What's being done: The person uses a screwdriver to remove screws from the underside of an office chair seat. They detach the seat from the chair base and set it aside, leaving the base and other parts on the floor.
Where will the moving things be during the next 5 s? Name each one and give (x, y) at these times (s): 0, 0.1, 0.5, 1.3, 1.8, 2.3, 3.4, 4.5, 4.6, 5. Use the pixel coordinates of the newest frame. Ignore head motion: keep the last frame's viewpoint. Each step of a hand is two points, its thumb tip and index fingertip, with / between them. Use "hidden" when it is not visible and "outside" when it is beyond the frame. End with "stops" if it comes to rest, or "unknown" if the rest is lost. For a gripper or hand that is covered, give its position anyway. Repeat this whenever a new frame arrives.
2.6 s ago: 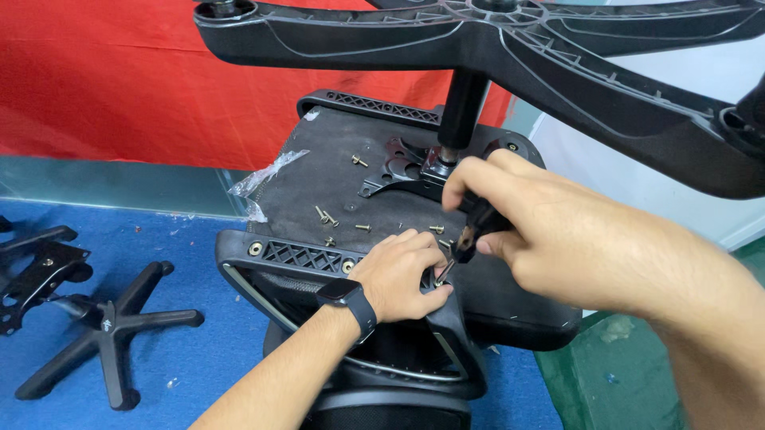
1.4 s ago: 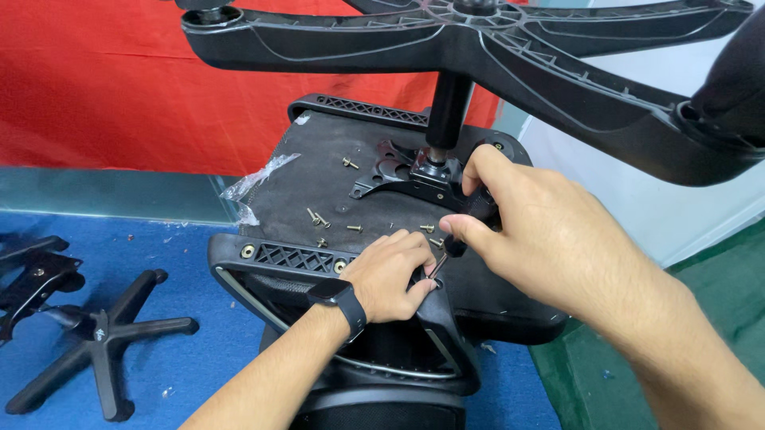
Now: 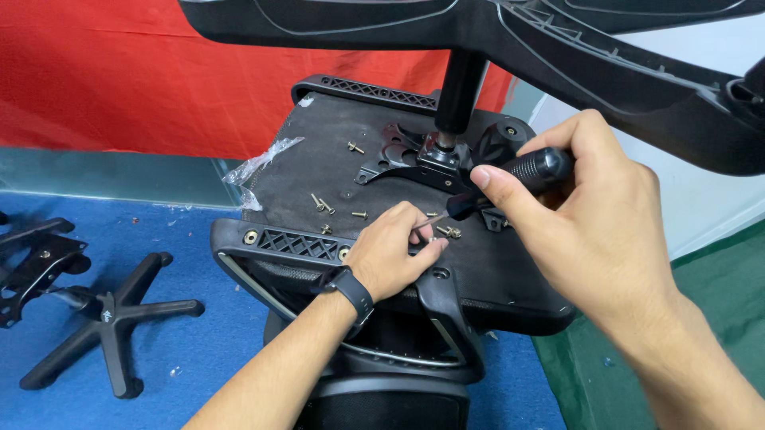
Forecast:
black-handled screwdriver: (484, 197) (483, 198) (466, 236) (491, 243) (463, 259) (460, 264) (458, 270) (455, 278) (453, 279) (453, 286)
long metal screw: (422, 233) (421, 232) (397, 227) hidden hidden hidden hidden hidden hidden hidden
left hand: (441, 245)/(422, 238) (436, 237)/(418, 228) (410, 225)/(408, 217) (411, 228)/(404, 220) (411, 225)/(403, 224) (411, 228)/(403, 229) (408, 225)/(402, 225) (399, 230)/(402, 226) (401, 230)/(403, 229) (408, 229)/(408, 229)
right hand: (485, 171)/(537, 165) (486, 181)/(536, 179) (487, 230)/(505, 230) (487, 271)/(494, 262) (458, 276)/(461, 250) (461, 282)/(459, 264) (463, 290)/(453, 262) (460, 302)/(448, 275) (457, 303)/(447, 275) (455, 308)/(450, 285)

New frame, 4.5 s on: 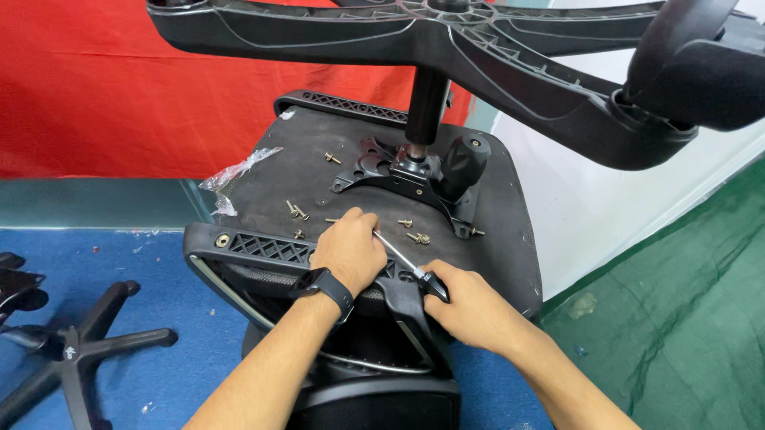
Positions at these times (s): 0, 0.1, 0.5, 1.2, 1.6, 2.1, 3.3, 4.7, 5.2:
black-handled screwdriver: (426, 278) (424, 280) (424, 286) (419, 287) (424, 281) (436, 268) (343, 286) (474, 265) (502, 258)
black office chair seat with armrests and wheeled base: (377, 205) (377, 206) (380, 210) (383, 208) (378, 207) (367, 203) (372, 194) (416, 182) (401, 190)
left hand: (371, 237)/(374, 233) (373, 237)/(375, 235) (380, 235)/(379, 235) (373, 224)/(377, 214) (293, 229)/(315, 209) (199, 251)/(216, 233) (277, 295)/(279, 288) (470, 300)/(443, 295) (431, 261)/(429, 263)
right hand: (431, 300)/(419, 276) (428, 302)/(418, 276) (426, 306)/(421, 285) (405, 337)/(425, 277) (411, 325)/(425, 261) (429, 310)/(439, 263) (341, 308)/(352, 268) (454, 321)/(485, 250) (480, 310)/(506, 242)

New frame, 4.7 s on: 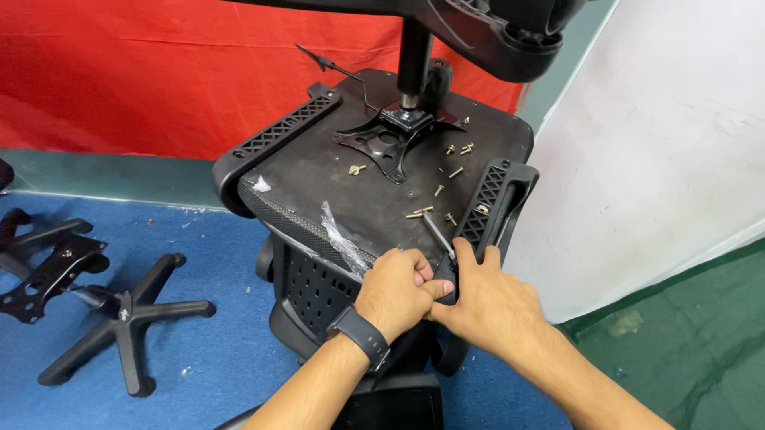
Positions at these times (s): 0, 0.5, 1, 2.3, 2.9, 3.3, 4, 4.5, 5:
black-handled screwdriver: (451, 253) (484, 246) (491, 236) (362, 236) (378, 244) (380, 236) (286, 176) (258, 183) (244, 193)
black office chair seat with armrests and wheeled base: (385, 170) (374, 178) (345, 185) (378, 170) (349, 181) (333, 176) (300, 175) stops
metal screw: (324, 99) (324, 99) (324, 99) (324, 99) (324, 99) (324, 99) (324, 99) (230, 210) (226, 212)
left hand: (448, 290)/(422, 284) (404, 249)/(405, 251) (226, 236)/(198, 230) (373, 304)/(355, 295) (290, 254)/(274, 250) (283, 263)/(245, 234) (284, 258)/(245, 236) (285, 261)/(244, 239) (287, 266)/(244, 240)
right hand: (427, 310)/(465, 239) (459, 300)/(491, 231) (470, 277)/(507, 238) (360, 266)/(375, 232) (389, 283)/(398, 239) (394, 266)/(394, 228) (272, 176)/(277, 139) (248, 177)/(253, 146) (202, 165)/(226, 128)

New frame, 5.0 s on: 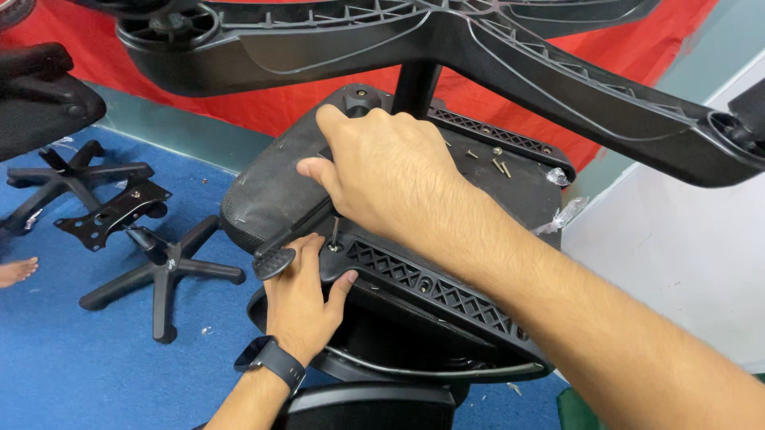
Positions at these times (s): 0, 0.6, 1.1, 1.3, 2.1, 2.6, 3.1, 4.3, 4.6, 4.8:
black-handled screwdriver: (339, 205) (325, 185) (323, 197) (329, 194) (354, 190) (337, 192) (351, 187) (347, 195) (352, 198) (341, 195)
right hand: (311, 168)/(343, 135) (304, 180)/(278, 139) (323, 204)/(309, 188) (305, 180)/(318, 141) (334, 159)/(373, 136) (351, 189)/(307, 163) (346, 175)/(336, 156) (340, 201)/(329, 176) (329, 166)/(365, 144) (329, 189)/(333, 162)

